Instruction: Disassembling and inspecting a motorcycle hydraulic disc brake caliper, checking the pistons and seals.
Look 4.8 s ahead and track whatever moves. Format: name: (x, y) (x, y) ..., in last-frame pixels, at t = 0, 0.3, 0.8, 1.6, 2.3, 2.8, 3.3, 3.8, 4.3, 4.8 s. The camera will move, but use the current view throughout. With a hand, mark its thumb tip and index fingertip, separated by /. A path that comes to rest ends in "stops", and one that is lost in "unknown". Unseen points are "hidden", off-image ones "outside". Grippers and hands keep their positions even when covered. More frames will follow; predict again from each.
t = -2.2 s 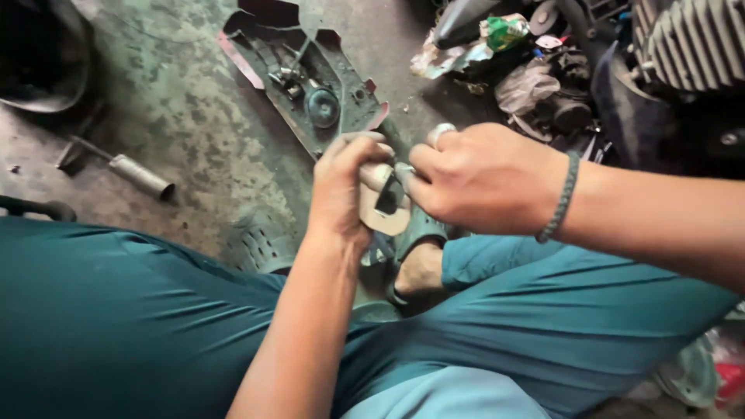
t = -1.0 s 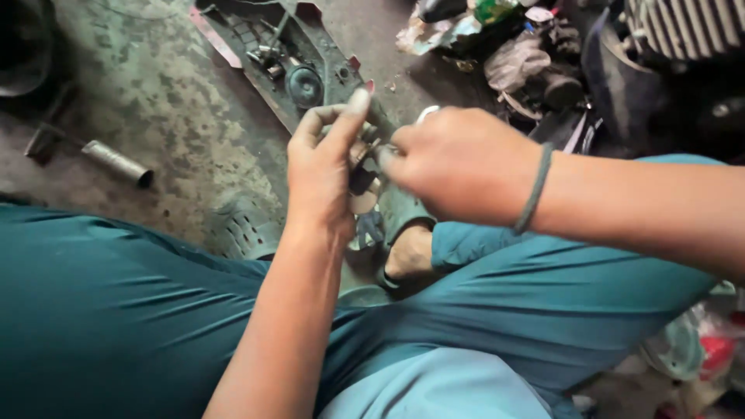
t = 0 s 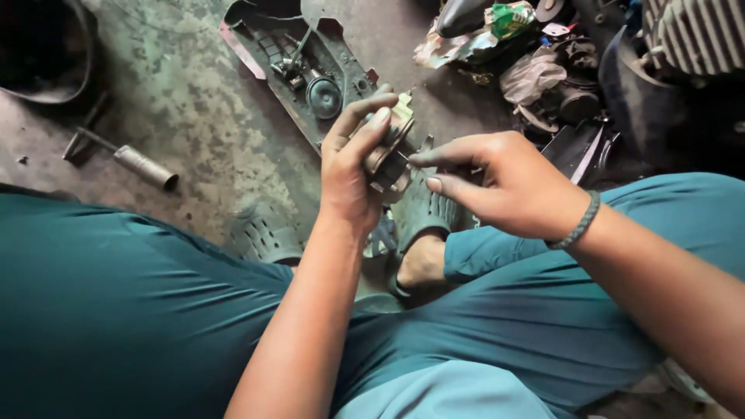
gold metal brake caliper: (390, 145) (377, 140) (383, 147) (383, 150) (384, 158) (383, 159) (388, 165) (423, 158) (388, 184) (376, 193)
thin metal pick: (407, 158) (392, 161) (404, 166) (393, 163) (394, 176) (396, 175) (418, 194) (467, 213) (431, 226) (421, 227)
left hand: (384, 117)/(391, 101) (339, 109)/(379, 82) (312, 113)/(385, 93) (328, 114)/(378, 105) (342, 111)/(390, 117) (346, 112)/(389, 119) (364, 109)/(392, 123) (419, 163)/(413, 112) (349, 185)/(405, 133) (353, 211)/(380, 135)
right hand: (434, 185)/(416, 163) (422, 188)/(401, 163) (435, 195)/(415, 167) (419, 201)/(397, 161) (426, 217)/(401, 179) (428, 214)/(401, 175) (428, 216)/(411, 188) (479, 202)/(452, 181) (451, 235)/(423, 202) (432, 231)/(417, 220)

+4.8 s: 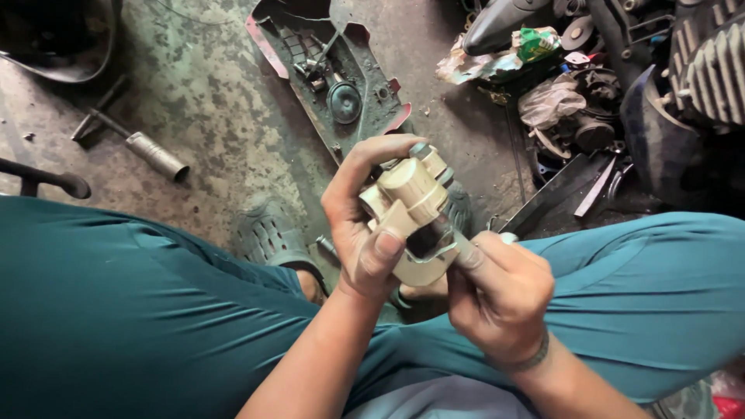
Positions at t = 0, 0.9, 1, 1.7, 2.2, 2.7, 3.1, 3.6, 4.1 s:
gold metal brake caliper: (412, 216) (393, 212) (383, 218) (402, 186) (423, 175) (437, 177) (437, 161) (405, 184) (406, 186)
thin metal pick: (446, 249) (434, 236) (417, 253) hidden hidden hidden (474, 209) (409, 203) (441, 176)
left hand: (396, 238)/(415, 154) (357, 230)/(392, 149) (354, 229)/(389, 150) (355, 182)/(385, 135) (443, 178)/(414, 138) (399, 173)/(439, 128) (406, 157)/(428, 91) (393, 151)/(417, 112) (396, 145)/(414, 119)
right hand: (457, 254)/(443, 242) (434, 272)/(420, 247) (440, 268)/(425, 245) (434, 252)/(426, 238) (466, 225)/(450, 219) (482, 237)/(472, 235) (497, 219)/(459, 194) (456, 246)/(422, 207) (486, 215)/(453, 183)

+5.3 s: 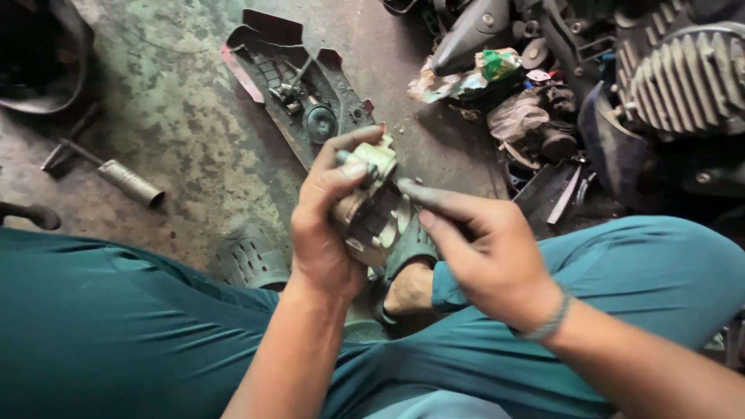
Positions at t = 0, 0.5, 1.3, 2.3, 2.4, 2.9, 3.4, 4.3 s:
gold metal brake caliper: (372, 198) (376, 210) (386, 209) (378, 213) (375, 206) (414, 214) (374, 205) (345, 135)
thin metal pick: hidden (430, 189) (440, 179) (458, 188) (460, 192) (473, 208) (449, 184) (405, 137)
left hand: (347, 165)/(375, 128) (354, 188)/(394, 139) (354, 177)/(390, 145) (339, 200)/(389, 133) (343, 188)/(386, 141) (373, 200)/(410, 148) (363, 174)/(364, 163) (321, 105)/(348, 90)
right hand: (444, 219)/(415, 185) (450, 180)/(423, 189) (458, 176)/(432, 182) (479, 177)/(439, 178) (470, 192)/(428, 186) (486, 198)/(456, 202) (435, 223)/(425, 215) (424, 150)/(396, 136)

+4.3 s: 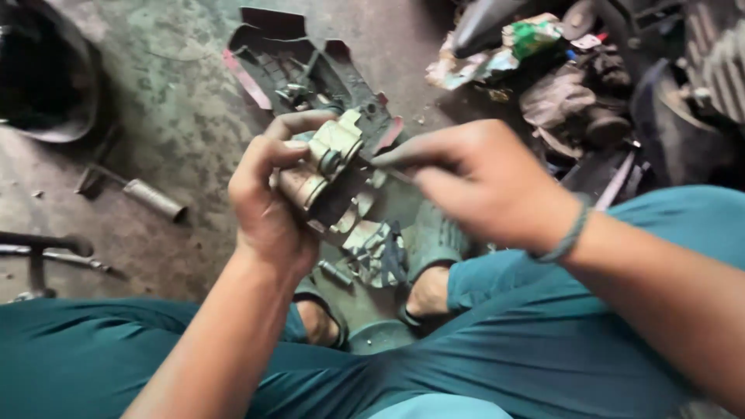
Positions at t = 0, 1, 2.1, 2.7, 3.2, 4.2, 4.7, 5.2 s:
gold metal brake caliper: (331, 175) (329, 148) (438, 202) (437, 199) (447, 209) (438, 212) (444, 215) (463, 223)
thin metal pick: (396, 173) hidden (412, 192) (408, 187) (410, 189) (406, 177) stops
left hand: (300, 148)/(332, 122) (262, 118)/(314, 90) (382, 172)/(428, 160) (379, 168)/(418, 161) (390, 180)/(435, 176) (383, 182)/(415, 178) (384, 187)/(416, 183) (394, 193)/(429, 199)
right hand: (418, 187)/(386, 172) (457, 110)/(442, 87) (441, 189)/(434, 161) (436, 188)/(432, 159) (432, 185)/(430, 166) (421, 176)/(400, 165) (420, 179)/(406, 167) (420, 179)/(409, 165)

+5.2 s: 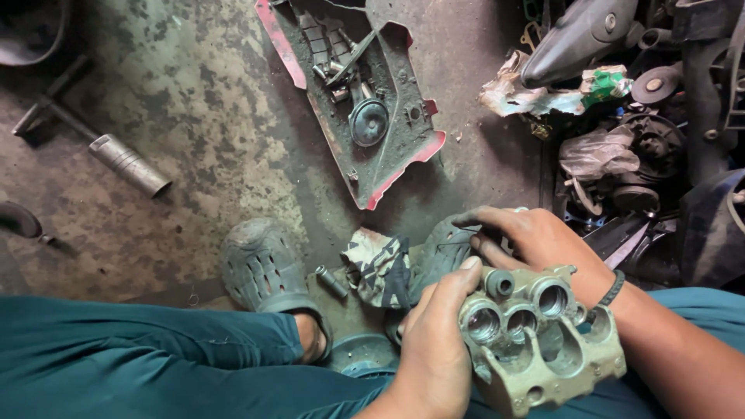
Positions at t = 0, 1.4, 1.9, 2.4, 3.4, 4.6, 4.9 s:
gold metal brake caliper: (538, 335) (528, 323) (495, 297) (479, 297) (473, 299) (465, 290) (464, 294)
thin metal pick: (463, 230) (570, 161) (534, 319) (479, 341) (480, 378) (481, 347) (480, 349)
left hand: (461, 270)/(488, 278) (464, 265)/(515, 270) (426, 250)/(471, 245) (424, 250)/(476, 249) (418, 254)/(466, 245) (417, 243)/(470, 238) (440, 244)/(475, 254)
right hand: (477, 245)/(463, 220) (622, 157)/(606, 136) (580, 341)/(600, 325) (537, 363)/(520, 349) (539, 402)/(542, 391) (518, 376)/(519, 355) (522, 374)/(524, 349)

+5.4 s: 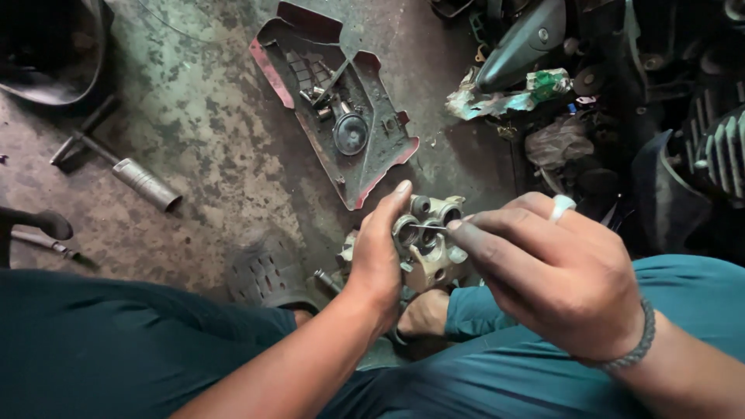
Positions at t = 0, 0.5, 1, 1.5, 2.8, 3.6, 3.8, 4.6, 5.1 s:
gold metal brake caliper: (427, 240) (430, 248) (429, 255) (428, 253) (405, 227) (402, 224) (404, 222) (415, 224) (419, 218)
thin metal pick: (428, 227) (439, 234) (429, 241) (429, 237) (410, 246) (413, 232) (414, 227) (435, 222) (436, 203)
left hand: (400, 186)/(435, 203) (370, 176)/(440, 214) (360, 177)/(447, 217) (352, 174)/(452, 207) (349, 177)/(411, 191) (344, 174)/(406, 189) (350, 174)/(406, 187) (401, 200)/(416, 176) (397, 165)/(424, 185)
right hand: (476, 257)/(452, 226) (483, 263)/(457, 229) (478, 266)/(453, 233) (483, 269)/(449, 229) (472, 290)/(433, 246) (468, 280)/(430, 240) (469, 278)/(429, 233) (468, 231)/(444, 224) (481, 244)/(450, 205)

